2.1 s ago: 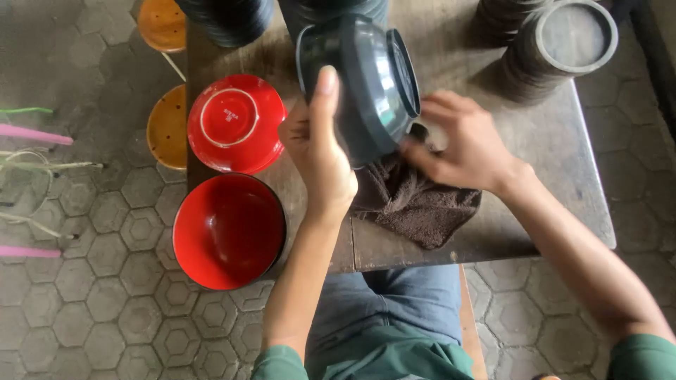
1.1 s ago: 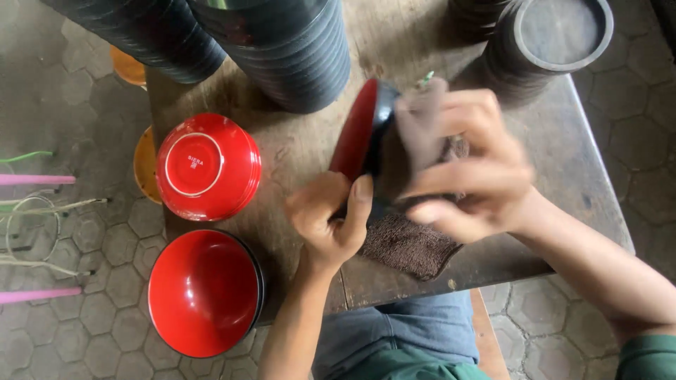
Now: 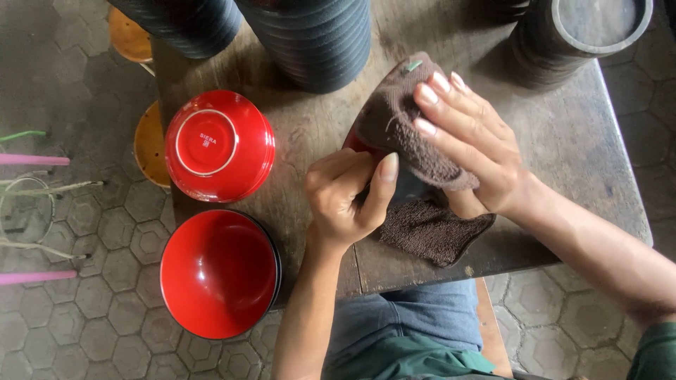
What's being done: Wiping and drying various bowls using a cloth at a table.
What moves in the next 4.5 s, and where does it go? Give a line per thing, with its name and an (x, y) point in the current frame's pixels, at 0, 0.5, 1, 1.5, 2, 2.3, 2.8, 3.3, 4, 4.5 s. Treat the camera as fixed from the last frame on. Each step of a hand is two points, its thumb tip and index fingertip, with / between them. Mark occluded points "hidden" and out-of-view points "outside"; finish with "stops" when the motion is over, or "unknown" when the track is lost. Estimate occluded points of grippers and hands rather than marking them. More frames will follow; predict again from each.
black bowl with red interior: (386, 142) (438, 150) (432, 145) (415, 134) (403, 120) (394, 125) (430, 126) (416, 122) (399, 122) (413, 153)
brown cloth: (414, 127) (476, 80) (506, 91) (495, 77) (472, 71) (466, 82) (518, 87) (468, 74) (464, 80) (454, 111)
left hand: (389, 160)/(374, 189) (400, 176)/(379, 200) (468, 182)/(386, 124) (445, 175)/(359, 130) (425, 113)/(368, 118) (364, 124)/(340, 134) (378, 132)/(372, 109) (351, 128)/(359, 162) (319, 110)/(327, 160) (408, 127)/(386, 145)
right hand: (457, 176)/(419, 124) (496, 83)/(453, 67) (521, 75)/(474, 88) (503, 99)/(478, 33) (495, 126)/(485, 38) (482, 125)/(471, 49) (516, 80)/(473, 61) (479, 111)/(471, 45) (492, 130)/(468, 64) (471, 117)/(437, 82)

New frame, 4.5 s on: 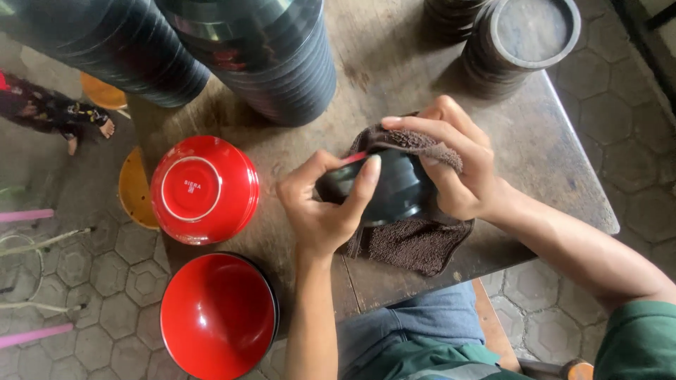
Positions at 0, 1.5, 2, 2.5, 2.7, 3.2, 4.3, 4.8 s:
black bowl with red interior: (382, 185) (354, 145) (377, 178) (365, 169) (364, 170) (382, 165) (365, 153) (352, 151)
brown cloth: (412, 146) (422, 122) (420, 153) (421, 141) (397, 166) (443, 135) (395, 157) (417, 124)
left hand: (373, 164)/(358, 180) (267, 135)/(298, 125) (346, 168)/(352, 137) (311, 168)/(313, 181) (342, 160)/(330, 181) (325, 158)/(332, 152) (327, 164)/(336, 204) (249, 147)/(303, 143)
right hand: (428, 147)/(394, 119) (458, 172)/(430, 114) (437, 158)/(398, 124) (434, 154)/(418, 99) (427, 199)/(395, 146) (445, 131)/(415, 95) (423, 200)/(382, 156) (438, 160)/(421, 94)

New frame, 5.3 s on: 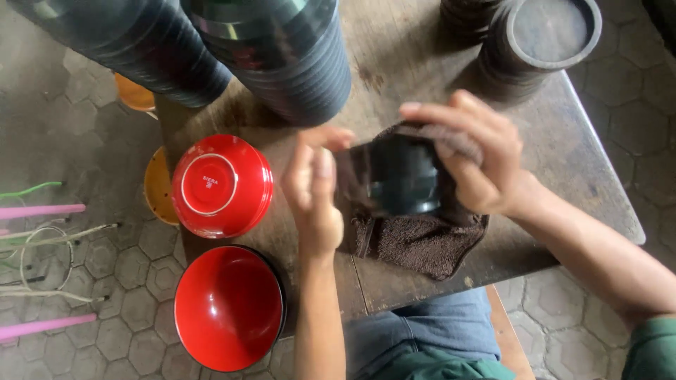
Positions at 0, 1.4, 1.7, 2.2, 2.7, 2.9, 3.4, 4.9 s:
black bowl with red interior: (393, 174) (342, 141) (346, 141) (405, 124) (344, 119) (361, 113) (393, 141) (321, 138)
brown cloth: (444, 148) (427, 129) (417, 135) (493, 80) (397, 170) (409, 176) (429, 128) (390, 158)
left hand: (323, 154)/(347, 140) (267, 158)/(291, 125) (289, 139)/(332, 113) (315, 136)/(337, 110) (269, 169)/(314, 111) (348, 197)/(369, 139) (408, 199)/(401, 215) (242, 175)/(284, 151)
right hand: (449, 143)/(414, 113) (441, 174)/(428, 100) (434, 192)/(429, 124) (508, 114)/(480, 62) (374, 232)/(363, 201) (407, 252)/(376, 207) (462, 178)/(418, 127) (410, 201)/(377, 168)

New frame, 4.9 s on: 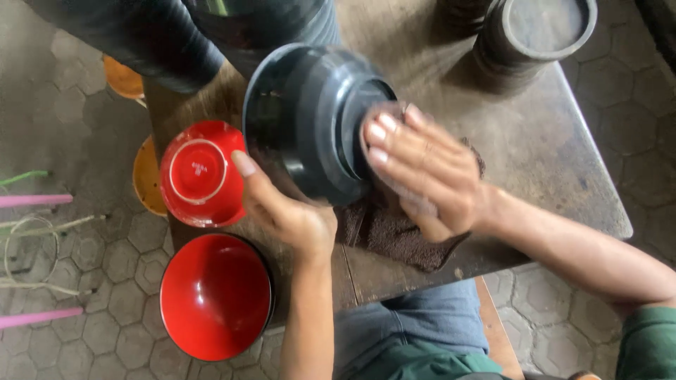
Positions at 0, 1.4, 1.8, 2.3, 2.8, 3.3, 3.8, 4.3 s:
black bowl with red interior: (319, 125) (313, 126) (349, 133) (339, 135) (320, 128) (350, 134) (332, 128) (357, 122)
brown cloth: (389, 148) (387, 202) (439, 117) (404, 198) (402, 165) (406, 179) (415, 141) (444, 167)
left hand: (237, 159)/(281, 137) (234, 180)/(301, 182) (277, 185)/(318, 214) (249, 187)/(311, 198) (224, 167)/(277, 177) (254, 160)/(296, 198) (266, 172)/(297, 214) (438, 164)/(418, 158)
right hand: (408, 192)/(376, 157) (408, 227)/(387, 228) (447, 147)/(432, 101) (434, 250)/(403, 215) (430, 219)/(384, 166) (434, 230)/(397, 193) (445, 124)/(407, 102) (415, 132)/(419, 145)

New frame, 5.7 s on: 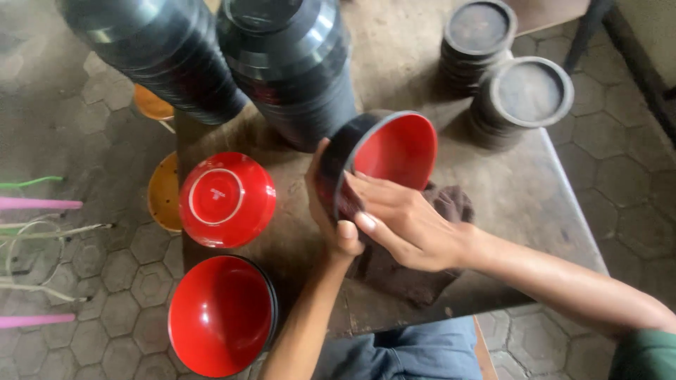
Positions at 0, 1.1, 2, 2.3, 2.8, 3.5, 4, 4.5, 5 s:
black bowl with red interior: (378, 164) (369, 165) (393, 164) (389, 155) (384, 154) (406, 162) (403, 175) (426, 147) (404, 169)
brown cloth: (370, 211) (345, 227) (373, 223) (399, 207) (368, 189) (366, 211) (361, 207) (408, 218) (363, 207)
left hand: (339, 188)/(314, 134) (320, 221)/(316, 173) (353, 224)/(333, 144) (378, 220)/(330, 149) (316, 188)/(359, 163) (330, 185)/(352, 154) (326, 172)/(367, 159) (376, 191)/(384, 177) (326, 178)/(358, 161)
right hand: (359, 215)/(329, 202) (369, 303)/(325, 247) (395, 267)/(342, 223) (443, 198)/(388, 180) (365, 230)/(346, 214) (378, 244)/(347, 218) (363, 263)/(349, 206) (380, 221)/(377, 186) (383, 268)/(347, 219)

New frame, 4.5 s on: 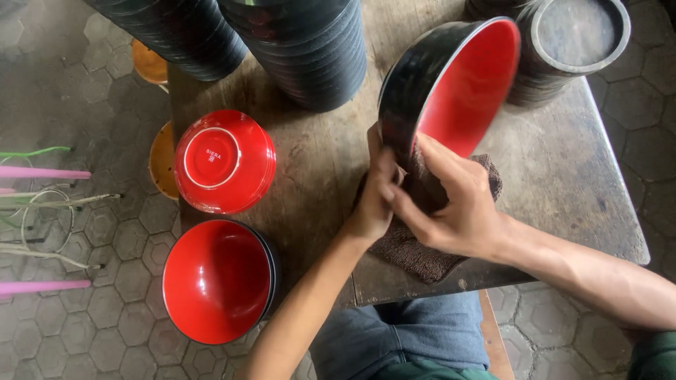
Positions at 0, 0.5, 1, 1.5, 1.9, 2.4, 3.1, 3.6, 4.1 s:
black bowl with red interior: (447, 100) (419, 129) (419, 134) (402, 125) (413, 125) (401, 132) (396, 133) (408, 129) (398, 124)
brown cloth: (425, 179) (372, 170) (381, 162) (426, 188) (417, 187) (425, 118) (438, 108) (396, 137) (404, 126)
left hand: (387, 153)/(397, 138) (331, 138)/(367, 122) (328, 159)/(359, 139) (366, 175)/(366, 125) (359, 171)/(374, 115) (335, 122)/(387, 108) (333, 117)/(381, 100) (336, 129)/(368, 117) (321, 141)/(359, 107)
right hand: (392, 183)/(389, 142) (393, 238)/(353, 181) (401, 226)/(354, 168) (457, 205)/(384, 127) (450, 221)/(388, 136) (372, 199)/(400, 129) (377, 172)/(403, 98) (371, 202)/(352, 144) (372, 196)/(362, 134)

